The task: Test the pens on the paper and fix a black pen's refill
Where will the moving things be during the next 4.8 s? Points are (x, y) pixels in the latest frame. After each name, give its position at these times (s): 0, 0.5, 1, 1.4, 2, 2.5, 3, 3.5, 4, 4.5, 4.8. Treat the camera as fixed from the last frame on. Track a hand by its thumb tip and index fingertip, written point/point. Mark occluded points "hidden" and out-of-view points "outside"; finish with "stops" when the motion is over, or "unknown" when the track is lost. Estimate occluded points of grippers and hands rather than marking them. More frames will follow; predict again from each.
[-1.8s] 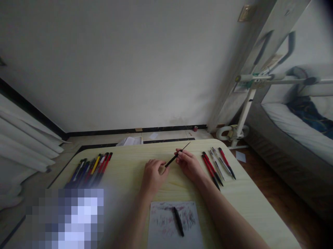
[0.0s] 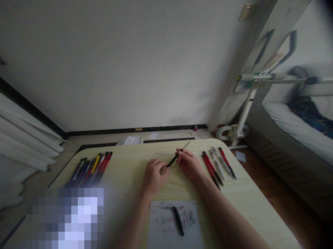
right hand: (180, 153)/(179, 150) (178, 156)/(177, 154) (180, 153)/(178, 150) (179, 153)/(179, 153) (177, 156)/(179, 159) stops

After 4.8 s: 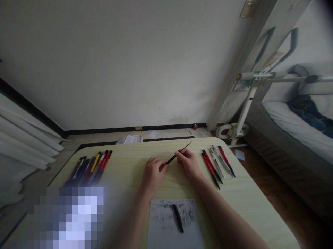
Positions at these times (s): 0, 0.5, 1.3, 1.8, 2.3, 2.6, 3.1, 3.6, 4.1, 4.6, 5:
right hand: (177, 153)/(180, 158) (180, 151)/(182, 156) (184, 149)/(181, 149) (180, 150)/(177, 152) (179, 151)/(175, 152) (179, 151)/(175, 152) (179, 152)/(174, 151) (178, 152)/(175, 159) (183, 149)/(181, 146) (181, 150)/(179, 150) (181, 150)/(178, 150)

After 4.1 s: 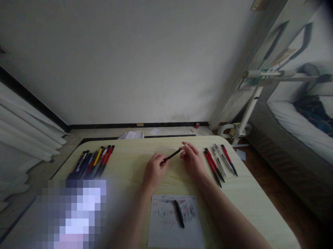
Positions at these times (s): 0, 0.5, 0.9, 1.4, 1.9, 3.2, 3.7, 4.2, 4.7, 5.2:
right hand: (186, 147)/(184, 143) (185, 147)/(182, 147) (184, 147)/(181, 147) (185, 147)/(181, 147) (184, 147)/(181, 147) (183, 148)/(180, 151) (183, 148)/(180, 150) (182, 148)/(180, 146) (184, 147)/(182, 146) (185, 147)/(183, 144)

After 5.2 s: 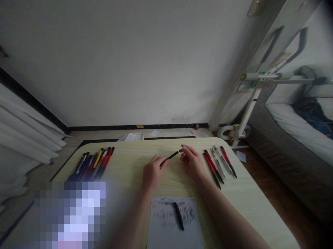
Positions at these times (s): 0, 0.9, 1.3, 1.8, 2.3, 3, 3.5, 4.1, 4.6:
right hand: (184, 149)/(183, 146) (183, 149)/(180, 148) (183, 149)/(180, 149) (183, 149)/(180, 149) (183, 149)/(180, 150) (183, 149)/(180, 149) (182, 150)/(179, 150) (180, 151)/(178, 155) (183, 150)/(181, 152)

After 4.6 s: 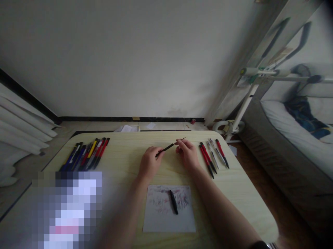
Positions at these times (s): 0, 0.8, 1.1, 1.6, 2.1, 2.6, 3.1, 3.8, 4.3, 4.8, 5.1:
black pen barrel: (165, 149) (163, 148) (159, 145) stops
thin black pen refill: (179, 141) (182, 140) (182, 144) (179, 198) (183, 195) stops
black pen grip section: (174, 202) (174, 202) (174, 202) (174, 202) (174, 202) (174, 202) (174, 197) (178, 196) stops
scribbled white paper: (169, 207) (169, 207) (169, 207) (169, 207) (169, 207) (171, 205) (170, 204) (174, 204) stops
left hand: (164, 153)/(165, 151) (161, 152)/(162, 149) (158, 150)/(159, 147) stops
right hand: (179, 142)/(177, 143) (187, 139)/(186, 140) (185, 140)/(184, 142) (177, 191)/(182, 200) (185, 200)/(182, 198) (188, 200)/(183, 197) (173, 197)/(178, 203) (178, 196)/(180, 203) (179, 199)/(184, 200) (179, 196)/(181, 193) (179, 195)/(180, 191)

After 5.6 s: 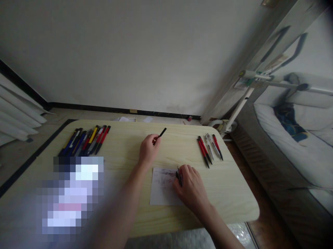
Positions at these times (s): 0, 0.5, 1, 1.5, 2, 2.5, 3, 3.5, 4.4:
black pen barrel: (161, 134) (161, 134) (161, 134) (170, 142) (174, 139) (172, 139) (171, 139) (168, 140) (168, 140)
left hand: (160, 139)/(160, 138) (160, 139)/(160, 138) (161, 139)/(161, 138) (170, 145)/(172, 142) (168, 143)/(166, 138) (163, 137)/(161, 135) (165, 139)/(163, 133) (166, 139)/(163, 134) (167, 139)/(161, 130)
right hand: (179, 178)/(180, 177) (181, 178)/(181, 176) (191, 174)/(193, 174) (180, 140)/(178, 137) (187, 140)/(185, 138) (183, 143)/(180, 140) (182, 144)/(179, 142) (179, 145)/(177, 143) (177, 148)/(174, 146)

